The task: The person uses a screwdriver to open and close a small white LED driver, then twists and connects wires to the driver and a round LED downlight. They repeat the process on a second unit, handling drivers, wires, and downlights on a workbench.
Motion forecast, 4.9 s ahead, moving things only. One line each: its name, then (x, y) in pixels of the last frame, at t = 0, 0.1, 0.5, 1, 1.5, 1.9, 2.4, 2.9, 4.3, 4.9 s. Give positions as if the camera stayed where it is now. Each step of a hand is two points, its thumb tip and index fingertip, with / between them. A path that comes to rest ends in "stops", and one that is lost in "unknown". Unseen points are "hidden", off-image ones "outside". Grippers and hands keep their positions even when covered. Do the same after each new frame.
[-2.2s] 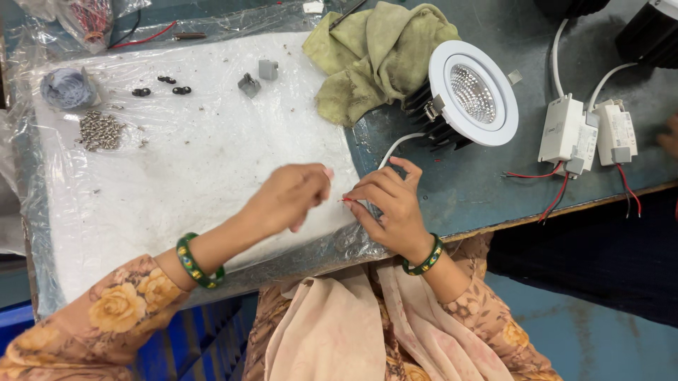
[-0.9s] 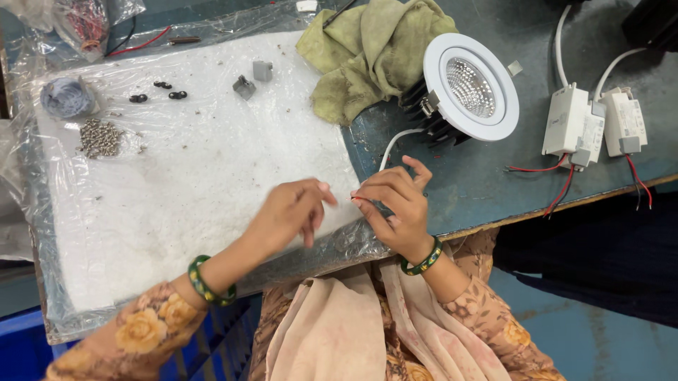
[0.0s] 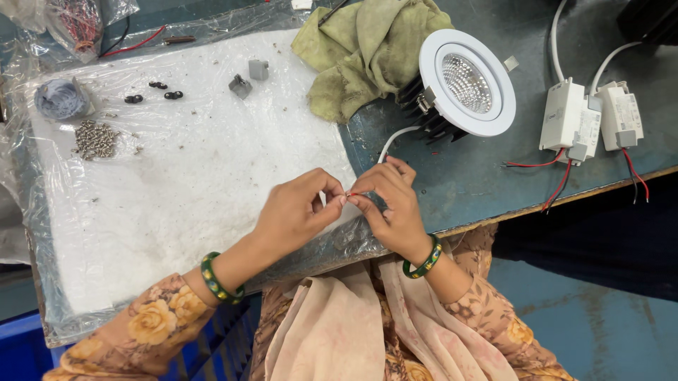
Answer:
left hand: (342, 202)/(337, 199) (343, 201)/(342, 203) (337, 203)/(332, 191) (347, 194)/(343, 196) (337, 198)/(335, 193) (340, 202)/(346, 192) (343, 193)/(340, 199) (339, 201)/(332, 189) (263, 102)/(287, 121) (298, 102)/(311, 111)
right hand: (352, 197)/(357, 196) (353, 196)/(357, 196) (357, 193)/(360, 196) (357, 188)/(361, 189) (361, 189)/(365, 190) (358, 189)/(361, 193) (358, 190)/(359, 193) (358, 190)/(360, 190) (386, 192)/(420, 159) (447, 140)/(514, 118)

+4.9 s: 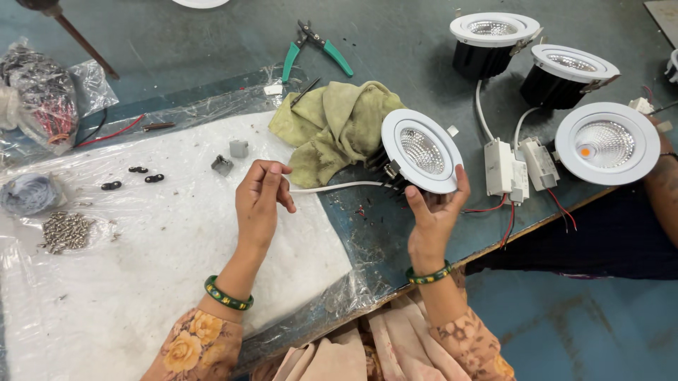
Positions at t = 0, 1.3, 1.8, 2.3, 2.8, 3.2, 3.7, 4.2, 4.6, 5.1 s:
round white LED downlight with loose cable: (418, 153) (396, 177) (395, 179) (397, 178) (396, 179) (399, 173) (405, 161) (415, 56) (373, 29) (375, 47)
left hand: (274, 167)/(286, 174) (367, 190)/(361, 176) (368, 191)/(362, 178) (372, 190)/(364, 176) (372, 190)/(366, 177) (351, 173)/(356, 165) (369, 195)/(372, 214) (412, 257)/(408, 258) (414, 258)/(407, 259) (405, 258)/(404, 258)
right hand: (413, 190)/(464, 166) (433, 167)/(427, 155) (430, 168)/(428, 154) (433, 164)/(429, 151) (434, 164)/(427, 152) (444, 173)/(434, 164) (447, 172)/(431, 169) (476, 68)/(455, 65) (414, 38)/(398, 41) (427, 55)/(422, 54)

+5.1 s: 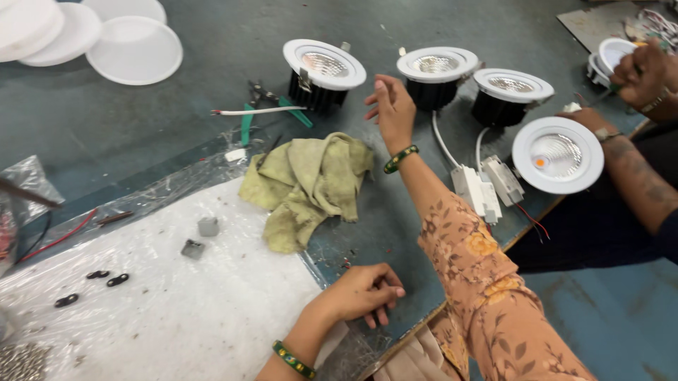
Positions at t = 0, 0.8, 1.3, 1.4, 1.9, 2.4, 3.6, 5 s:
round white LED downlight wired to a driver: (435, 75) (435, 75) (439, 107) (434, 112) (440, 108) (437, 99) (392, 155) (392, 155)
small white LED driver: (466, 188) (456, 191) (416, 224) (409, 227) (379, 222) (371, 204) (278, 273) (278, 273)
crumpled green cloth: (306, 185) (306, 185) (306, 185) (306, 185) (306, 185) (306, 185) (306, 185) (248, 163)
small grey driver terminal cap: hidden hidden hidden hidden (389, 201) (380, 194) (306, 266) (306, 266)
left hand: (399, 293)/(397, 292) (385, 286)/(387, 285) (339, 230)/(346, 231) (337, 230)/(343, 230) (361, 242)/(344, 226) (371, 220)/(354, 193) (278, 246)/(270, 221) (207, 162)/(222, 135)
right hand: (380, 84)/(375, 83) (450, 200)/(462, 183) (413, 244)/(420, 210) (405, 247)/(412, 212) (413, 248)/(412, 231) (419, 251)/(413, 247) (422, 241)/(418, 237) (402, 281)/(398, 278)

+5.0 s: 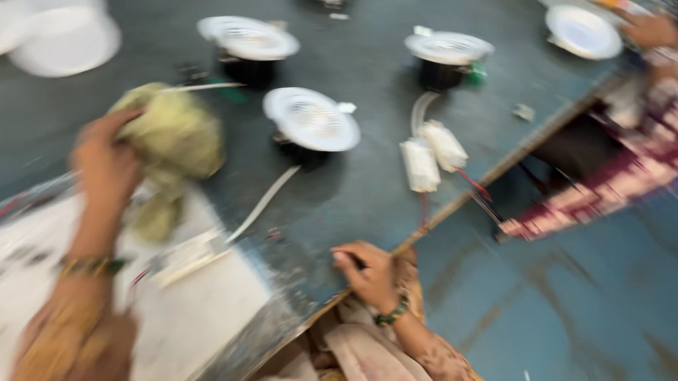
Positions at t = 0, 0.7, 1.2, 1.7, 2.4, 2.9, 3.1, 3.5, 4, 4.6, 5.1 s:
round white LED downlight wired to a driver: (310, 125) (310, 125) (310, 125) (310, 125) (310, 125) (297, 157) (310, 148) stops
small white LED driver: (191, 257) (191, 257) (191, 257) (191, 257) (227, 254) (211, 198) (225, 202) (226, 203) (222, 206) (216, 212) (214, 203)
crumpled green cloth: (169, 143) (186, 161) stops
green-handled screwdriver: (477, 73) (477, 73) (473, 76) (503, 90) (352, 213) (301, 259) (297, 270) (294, 272) (282, 274) (273, 275) (263, 266)
small grey driver terminal cap: (217, 244) (217, 244) (217, 244) (217, 244) (263, 243) (228, 218) (240, 219) (243, 222) (242, 229) (232, 231) (232, 223)
left hand: (132, 146)/(143, 117) (283, 287)/(280, 255) unknown
right hand: (339, 254)/(337, 251) (466, 114)/(482, 99) (465, 88)/(470, 89) (505, 96)/(496, 105) (367, 226)/(361, 224) (319, 269)/(310, 249) (314, 282)/(306, 260) (312, 285)/(308, 260) (309, 289)/(293, 268) (297, 294)/(278, 271) (297, 293)/(274, 266)

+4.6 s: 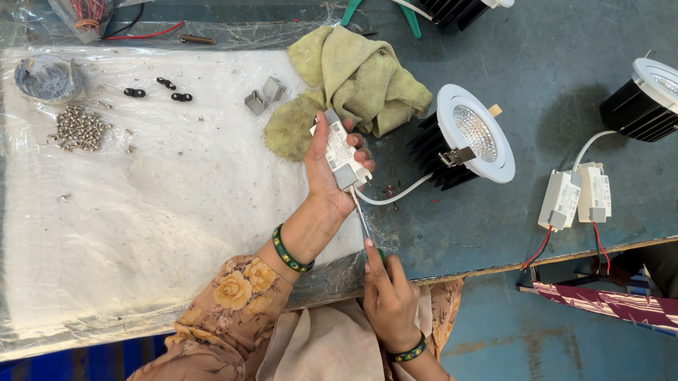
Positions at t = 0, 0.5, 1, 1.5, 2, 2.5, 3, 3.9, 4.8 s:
small white LED driver: (340, 150) (343, 140) (331, 135) (336, 134) (340, 135) (326, 132) (333, 119) (332, 165) (346, 283)
green-handled screwdriver: (371, 243) (376, 236) (364, 231) (363, 229) (370, 221) (360, 222) (390, 225) (396, 233) (387, 211)
small grey driver terminal cap: (344, 177) (348, 169) (340, 163) (343, 163) (347, 163) (345, 154) (362, 150) stops
left hand: (319, 114)/(348, 124) (355, 126)/(359, 130) (343, 119)/(347, 125) (344, 121)/(349, 125) (350, 126)/(352, 128) (336, 117)/(338, 124) (332, 108)/(342, 105) (321, 162)/(325, 126) (315, 251)/(360, 254)
right hand: (370, 266)/(370, 238) (382, 271)/(377, 236) (366, 258)/(364, 226) (363, 257)/(362, 224) (373, 251)/(368, 215) (359, 239)/(365, 206) (389, 239)/(391, 207) (389, 250)/(396, 216) (368, 227)/(380, 185)

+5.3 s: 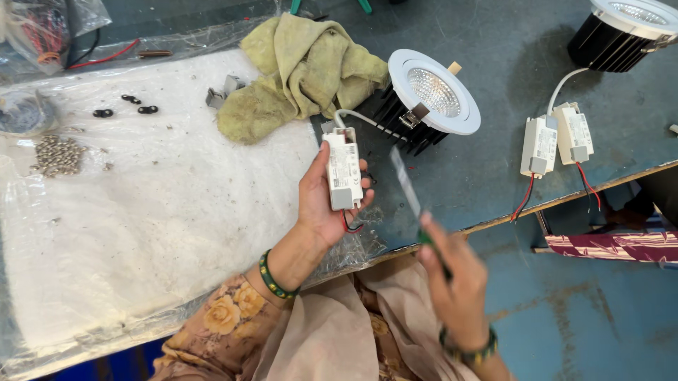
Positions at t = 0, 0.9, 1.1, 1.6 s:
small white LED driver: (342, 168) (331, 176) (330, 173) (325, 172)
green-handled screwdriver: (421, 224) (389, 268) (386, 265) (385, 258)
left hand: (321, 146)/(352, 143) (324, 154)/(346, 152) (338, 157)/(346, 160) (336, 159)/(340, 164)
right hand: (422, 246)/(426, 215) (396, 294)/(393, 262) (397, 297)/(390, 264) (395, 292)/(383, 253)

